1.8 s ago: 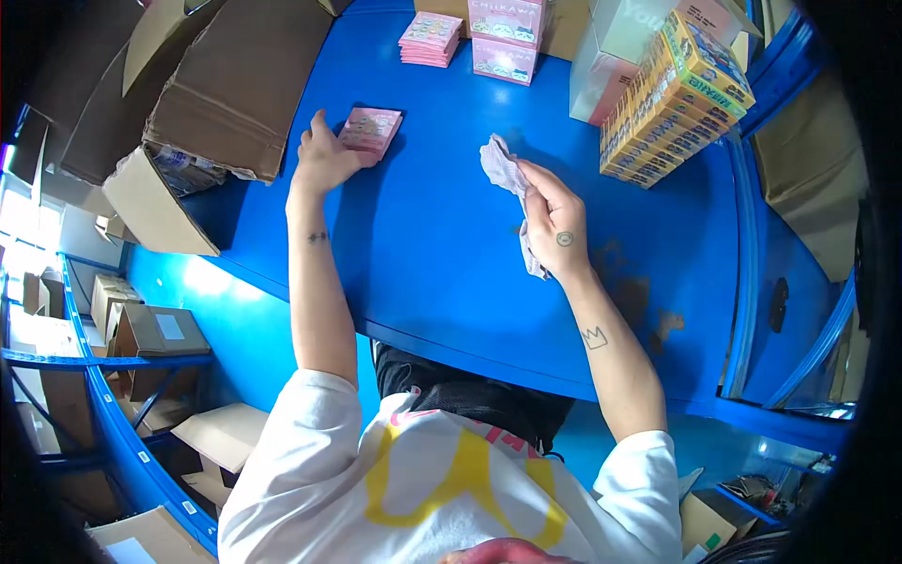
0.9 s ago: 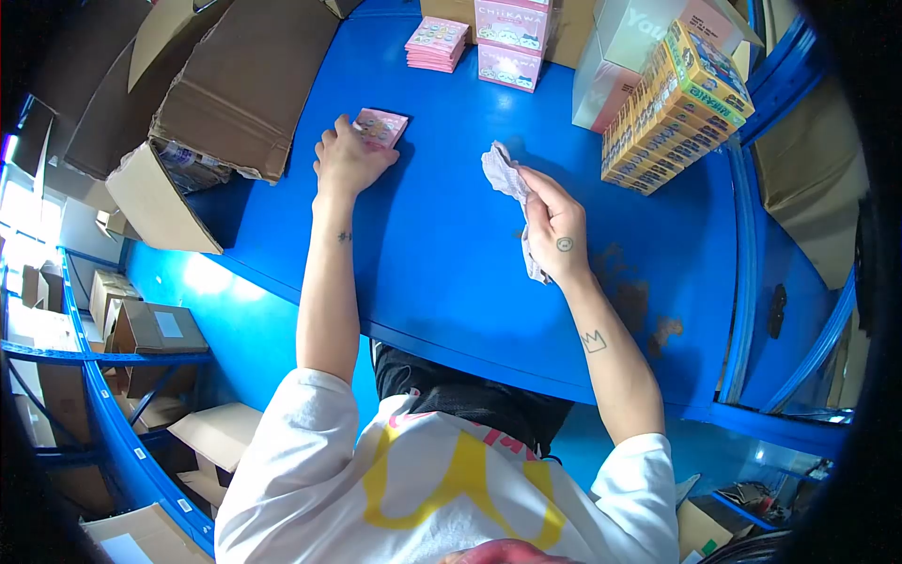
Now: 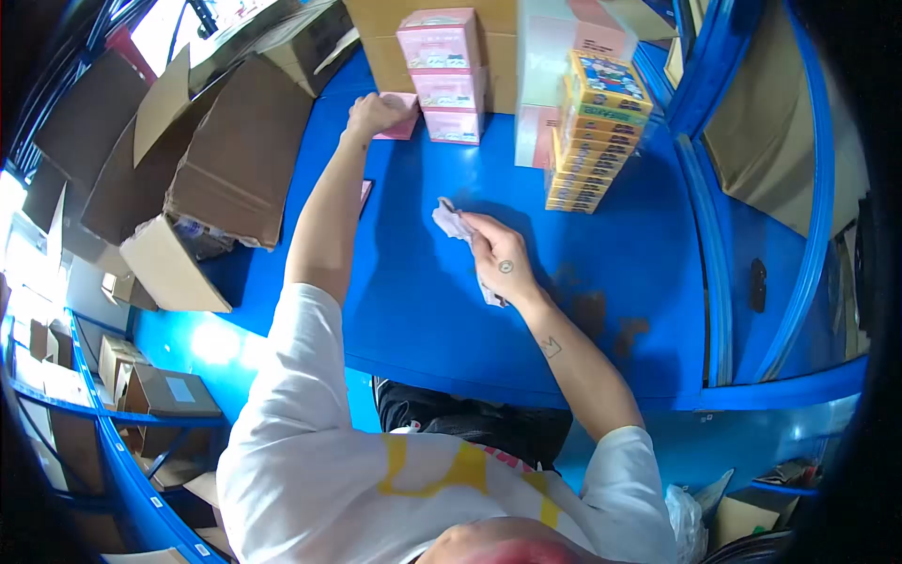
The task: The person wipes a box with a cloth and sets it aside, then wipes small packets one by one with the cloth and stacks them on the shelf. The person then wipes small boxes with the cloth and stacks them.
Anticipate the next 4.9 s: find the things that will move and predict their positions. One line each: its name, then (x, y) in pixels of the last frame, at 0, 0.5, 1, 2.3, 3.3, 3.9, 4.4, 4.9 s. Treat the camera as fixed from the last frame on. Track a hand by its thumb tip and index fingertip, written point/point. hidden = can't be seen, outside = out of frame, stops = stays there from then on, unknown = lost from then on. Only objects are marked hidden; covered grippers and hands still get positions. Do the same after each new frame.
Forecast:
pale lilac cloth: (457, 226) (453, 238) (447, 198) (452, 188) (490, 277) (445, 240) stops
small pink packet: (396, 107) (397, 152) (470, 213) (456, 209) (454, 212) (332, 187) (343, 193) (343, 195)
left hand: (406, 111)/(380, 110) (367, 150)/(405, 132) (442, 200)/(481, 189) (431, 197)/(474, 193) (473, 224)/(452, 207) (359, 188)/(330, 182) (364, 196)/(337, 182) (364, 198)/(338, 181)
right hand: (472, 239)/(460, 215) (471, 240)/(465, 216) (450, 250)/(450, 207) (468, 230)/(458, 198) (481, 238)/(469, 217) (467, 246)/(450, 223) (465, 247)/(448, 226) unknown

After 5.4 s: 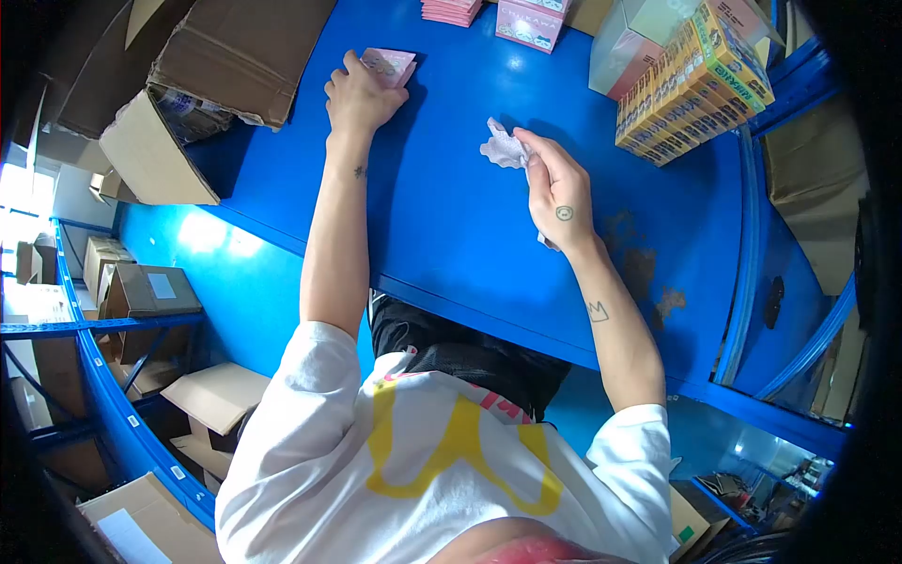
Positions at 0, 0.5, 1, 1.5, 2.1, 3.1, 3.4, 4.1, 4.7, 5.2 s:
pale lilac cloth: (507, 149) (507, 149) (506, 149) (506, 152) (617, 138) (536, 106) (529, 105) (599, 128) (570, 115) (534, 164)
small pink packet: outside outside outside outside (539, 100) (555, 125) (566, 138) (544, 132) (560, 139) (484, 98)
left hand: (402, 92)/(352, 58) (404, 86)/(352, 56) (407, 68)/(358, 43) (482, 3)/outside (510, 73)/(560, 67) (517, 96)/(565, 97) (518, 101)/(564, 100) (536, 109)/(542, 118) (545, 110)/(573, 122) (464, 68)/(468, 73)
right hand: (529, 163)/(516, 133) (530, 164)/(518, 134) (529, 166)/(515, 138) (522, 172)/(512, 140) (619, 144)/(630, 107) (527, 162)/(537, 109) (529, 166)/(527, 123) (613, 145)/(615, 105) (565, 143)/(567, 105) (551, 175)/(533, 157)

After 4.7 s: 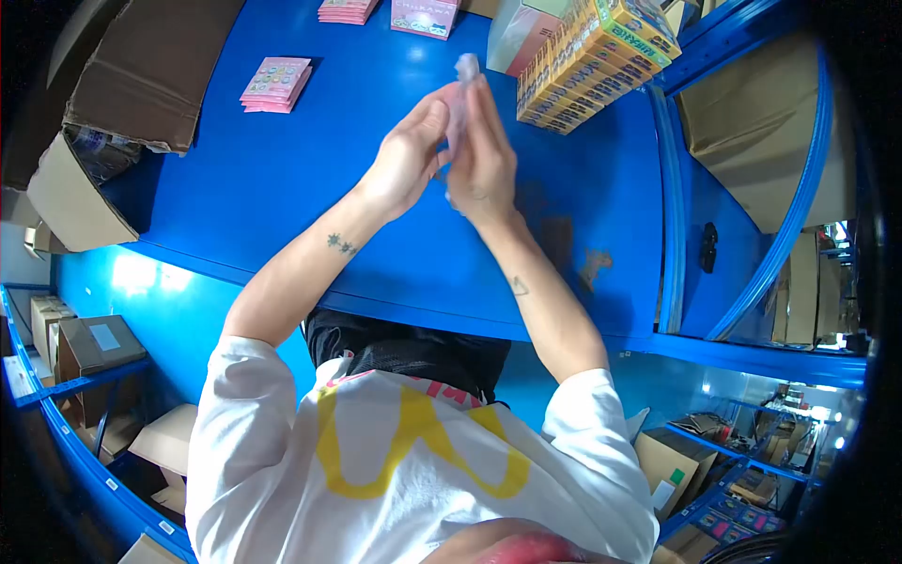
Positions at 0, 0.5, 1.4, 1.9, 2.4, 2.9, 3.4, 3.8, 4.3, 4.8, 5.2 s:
pale lilac cloth: (462, 96) (431, 150) (411, 158) (410, 160) (410, 161) (406, 165) (413, 168) (497, 122) (432, 107) (469, 115) (513, 105)
small pink packet: (451, 120) (373, 92) (250, 53) (281, 69) (284, 69) (276, 73) stops
small pink packet: (350, 0) (350, 0) hidden hidden hidden outside outside (410, 111) (409, 127) (424, 129) (441, 114)
left hand: (434, 94)/(466, 103) (353, 65)/(359, 70) (269, 55)/(237, 62) (304, 69)/(257, 64) (307, 70)/(262, 62) outside outside (401, 64)/(443, 56) (399, 89)/(451, 83) (407, 91)/(451, 86) (412, 98)/(436, 97)
right hand: (460, 124)/(457, 86) (449, 158)/(428, 143) (437, 164)/(418, 127) (432, 166)/(412, 130) (432, 166)/(411, 135) (427, 169)/(409, 145) (430, 162)/(417, 143) (510, 128)/(526, 99) (433, 142)/(426, 96) (471, 125)/(481, 93) (516, 113)/(532, 83)

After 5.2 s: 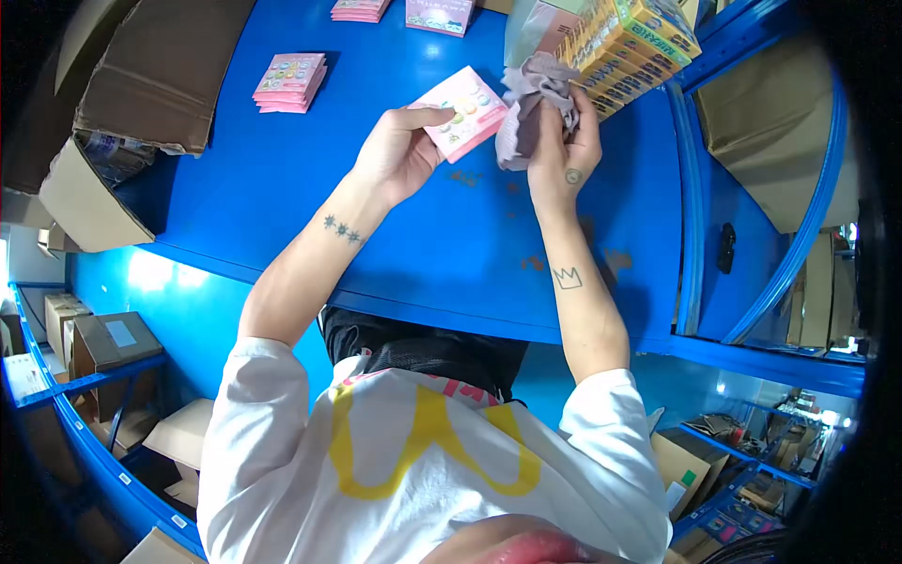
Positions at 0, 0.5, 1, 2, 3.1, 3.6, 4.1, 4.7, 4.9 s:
pale lilac cloth: (533, 104) (474, 86) (475, 148) (449, 135) (448, 133) (458, 131) (508, 106) (457, 96) (469, 109)
small pink packet: (459, 113) (465, 126) (445, 107) (296, 62) (301, 70) stops
small pink packet: (361, 6) (361, 6) (361, 6) (361, 6) (361, 6) outside (456, 101) (438, 126) (437, 140)
left hand: (430, 97)/(454, 97) (462, 111)/(475, 101) (443, 106)/(421, 85) (320, 64)/(276, 56) (353, 16)/(324, 5) outside (438, 76)/(481, 71) (420, 92)/(470, 84) (432, 99)/(476, 94)
right hand: (536, 113)/(552, 82) (483, 117)/(474, 90) (477, 135)/(471, 113) (459, 138)/(450, 116) (459, 138)/(453, 114) (466, 135)/(466, 105) (504, 117)/(517, 85) (462, 130)/(458, 83) (461, 135)/(460, 89)

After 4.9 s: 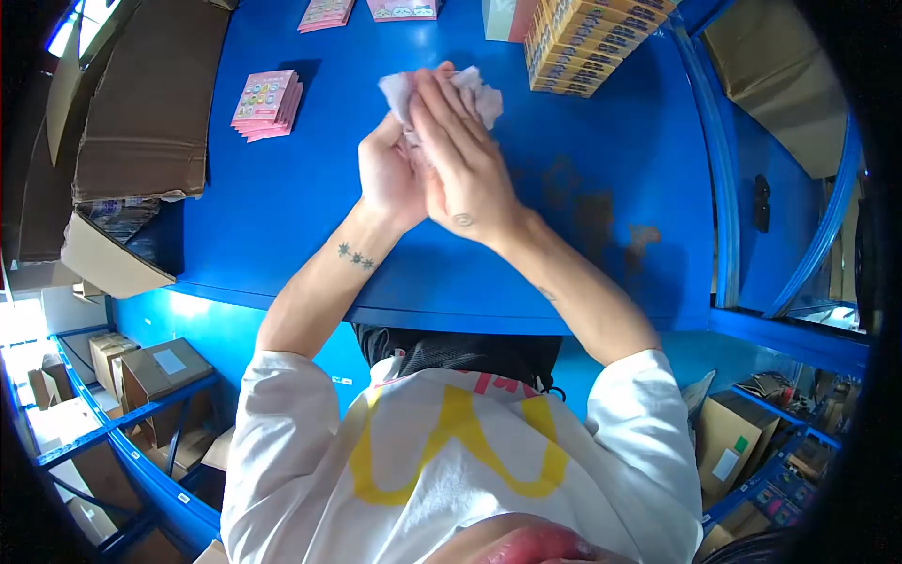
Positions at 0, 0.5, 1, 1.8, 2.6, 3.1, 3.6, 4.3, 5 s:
pale lilac cloth: (437, 102) (508, 86) (415, 101) (479, 140) (451, 133) (449, 136) (446, 138) (444, 141) (447, 131)
small pink packet: (420, 138) (433, 105) (420, 130) (441, 117) (320, 62) (267, 88) (267, 89) (267, 88) (272, 98)
left hand: (400, 97)/(448, 80) (396, 106)/(439, 98) (399, 100)/(449, 83) (431, 107)/(413, 94) (339, 95)/(297, 57) (278, 101)/(245, 86) (278, 105)/(246, 88) (281, 95)/(241, 89) (341, 7)/(314, 9)
right hand: (437, 131)/(420, 83) (506, 89)/(511, 56) (426, 133)/(409, 96) (481, 108)/(471, 80) (456, 123)/(444, 100) (451, 127)/(438, 103) (450, 130)/(436, 107) (447, 133)/(432, 109) (450, 130)/(442, 111)

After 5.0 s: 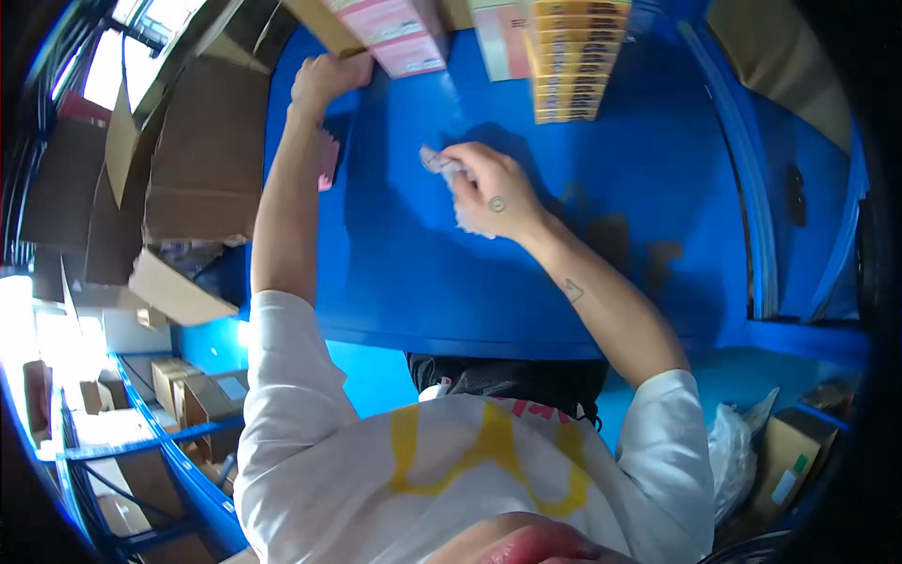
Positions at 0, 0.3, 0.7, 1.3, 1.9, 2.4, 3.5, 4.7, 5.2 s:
pale lilac cloth: (454, 176) (447, 174) (460, 159) (439, 109) (431, 141) (487, 111) (493, 132) (427, 168) hidden
small pink packet: (355, 68) (355, 68) (329, 69) (437, 160) (431, 164) (479, 162) (429, 145) (295, 147) (301, 148)
left hand: (357, 71)/(337, 74) (373, 63)/(349, 64) (330, 75)/(337, 60) (403, 146)/(438, 123) (389, 148)/(427, 123) (448, 167)/(465, 160) (395, 142)/(413, 135) (308, 155)/(280, 151) (315, 156)/(283, 150)
right hand: (456, 175)/(446, 159) (457, 176)/(449, 164) (464, 165)/(457, 131) (455, 164)/(425, 124) (443, 183)/(406, 152) (495, 142)/(487, 105) (499, 137)/(490, 116) (443, 185)/(423, 165) unknown

